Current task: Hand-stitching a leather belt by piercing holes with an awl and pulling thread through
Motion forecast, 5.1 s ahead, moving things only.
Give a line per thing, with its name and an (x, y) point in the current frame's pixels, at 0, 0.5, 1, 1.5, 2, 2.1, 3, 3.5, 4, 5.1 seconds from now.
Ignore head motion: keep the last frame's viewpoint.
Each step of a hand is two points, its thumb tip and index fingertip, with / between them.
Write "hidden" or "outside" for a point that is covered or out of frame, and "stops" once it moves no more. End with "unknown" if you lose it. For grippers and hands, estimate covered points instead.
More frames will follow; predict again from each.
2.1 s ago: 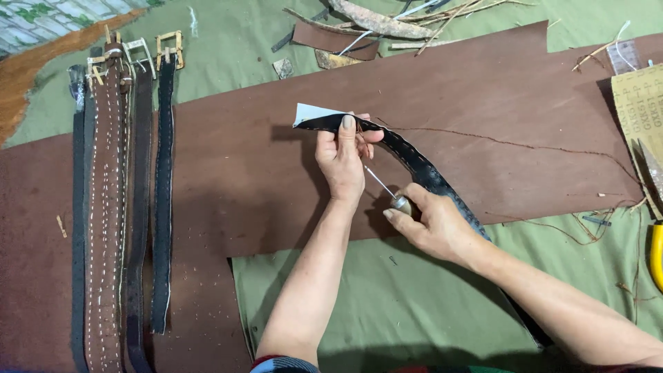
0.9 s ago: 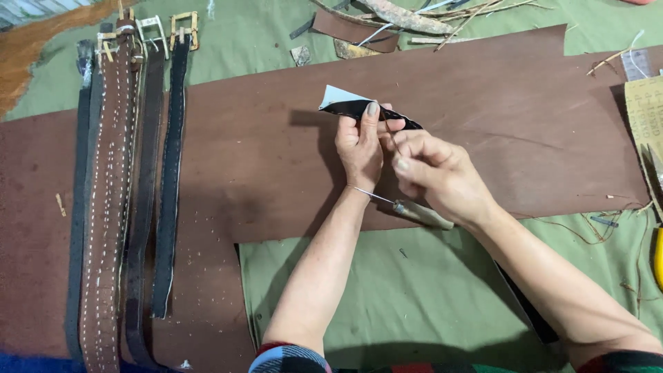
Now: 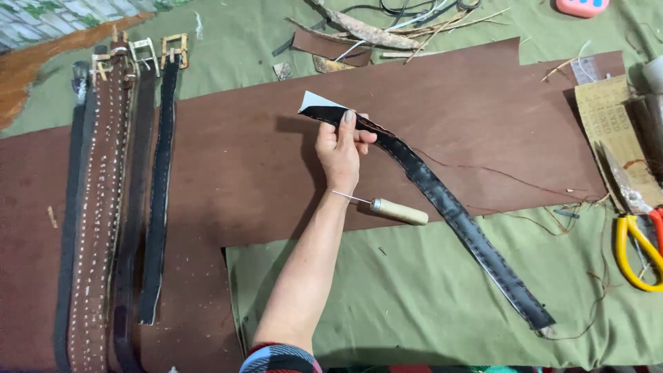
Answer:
black leather strap: (433, 189) (448, 208) (390, 152) (403, 156) (438, 199) (440, 200) (436, 204) (440, 204) (439, 200) (433, 208)
wooden-handled awl: (387, 208) (387, 208) (387, 208) (378, 172) (409, 134) (409, 135) hidden hidden hidden hidden
long brown thread: (497, 172) (497, 172) (497, 172) (497, 172) (497, 172) (497, 172) (497, 172) (497, 172) (537, 148) (534, 157)
left hand: (348, 112)/(355, 114) (364, 117)/(369, 115) (363, 116)/(369, 118) (364, 116)/(371, 119) (382, 123)/(389, 127) (383, 124)/(390, 128) (389, 118)/(396, 121) (398, 120)/(403, 126) (401, 114)/(403, 129) (406, 109)/(400, 133)

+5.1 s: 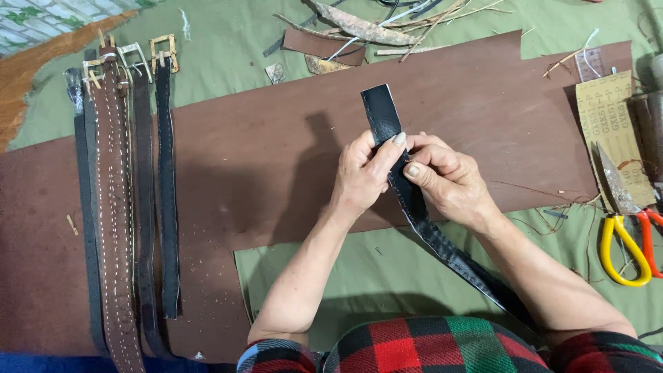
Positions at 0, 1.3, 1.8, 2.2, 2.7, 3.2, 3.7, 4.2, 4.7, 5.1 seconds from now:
black leather strap: (427, 232) (440, 218) (435, 227) (425, 216) (433, 231) (425, 221) (429, 224) (425, 225) (414, 245) (416, 245)
long brown thread: (526, 189) (529, 191) (523, 188) (516, 179) (529, 191) (519, 183) (520, 184) (434, 150) (524, 188) (435, 160)
left hand: (402, 136)/(396, 159) (406, 137)/(416, 141) (401, 135)/(412, 136) (398, 127)/(408, 130) (402, 133)/(408, 133) (404, 128)/(412, 128) (409, 127)/(416, 130) (406, 124)/(414, 136) (411, 147)/(415, 161) (410, 147)/(415, 164)
right hand: (404, 170)/(407, 178) (423, 159)/(427, 171) (414, 154)/(415, 172) (411, 149)/(409, 168) (426, 147)/(425, 170) (417, 139)/(418, 166) (427, 133)/(428, 163) (452, 142)/(441, 146) (423, 173)/(417, 157) (442, 157)/(440, 154)

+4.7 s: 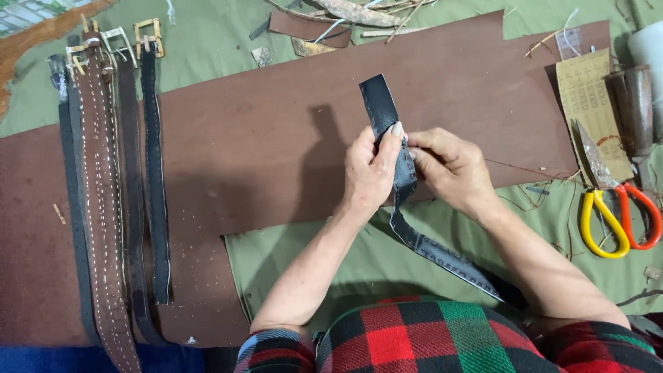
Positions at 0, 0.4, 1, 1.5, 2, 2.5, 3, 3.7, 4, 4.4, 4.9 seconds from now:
black leather strap: (401, 222) (403, 222) (402, 222) (402, 224) (412, 218) (414, 198) (416, 208) (404, 227) (405, 231) (406, 238) (410, 241)
wooden-handled awl: hidden hidden hidden hidden hidden (394, 125) (391, 126) (423, 155) (418, 175) (417, 195) (425, 204)
long brown thread: (508, 165) (421, 137) (417, 133) (412, 130) (428, 167) (392, 192) (477, 227) (514, 208) stops
left hand: (397, 125)/(402, 139) (396, 124)/(402, 142) (403, 130)/(401, 150) (407, 130)/(401, 153) (390, 128)/(401, 135) (356, 126)/(377, 125) (357, 129)/(374, 128) (380, 143)/(396, 152) (380, 144)/(399, 153) (383, 150)/(399, 156) (385, 155)/(402, 161)
right hand: (409, 151)/(404, 135) (426, 132)/(425, 129) (423, 121)/(432, 130) (413, 135)/(426, 143) (436, 170)/(447, 177) (409, 230)/(416, 241) (396, 251)/(397, 255) (410, 175)/(416, 125) (409, 192)/(410, 175) (416, 208)/(411, 213) (419, 215)/(411, 214)

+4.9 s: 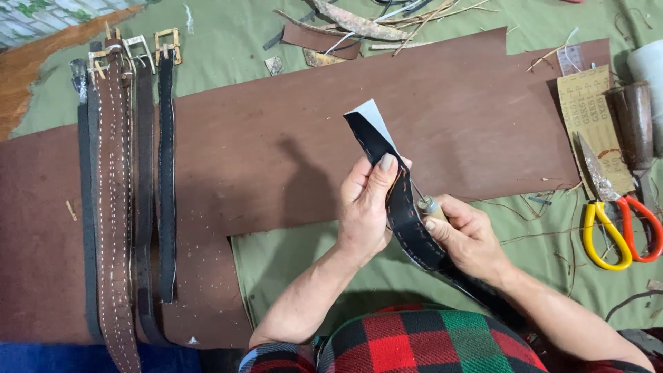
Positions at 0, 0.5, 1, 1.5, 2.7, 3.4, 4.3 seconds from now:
black leather strap: (414, 241) (408, 241) (411, 241) (411, 246) (392, 250) (402, 248) (397, 253)
wooden-handled awl: (429, 207) (443, 193) (448, 184) (455, 188) (449, 200) (454, 152) (426, 173)
long brown thread: (513, 210) (394, 189) (402, 182) stops
left hand: (391, 157)/(407, 164) (390, 157)/(404, 168) (392, 165)/(409, 171) (393, 167)/(411, 174) (372, 160)/(392, 169) (374, 168)/(386, 172) (368, 178)/(389, 172)
right hand: (423, 217)/(415, 217) (451, 202)/(443, 188) (451, 201)/(453, 176) (455, 206)/(464, 179) (461, 214)/(457, 192) (445, 161)/(451, 143) (447, 152)/(447, 151)

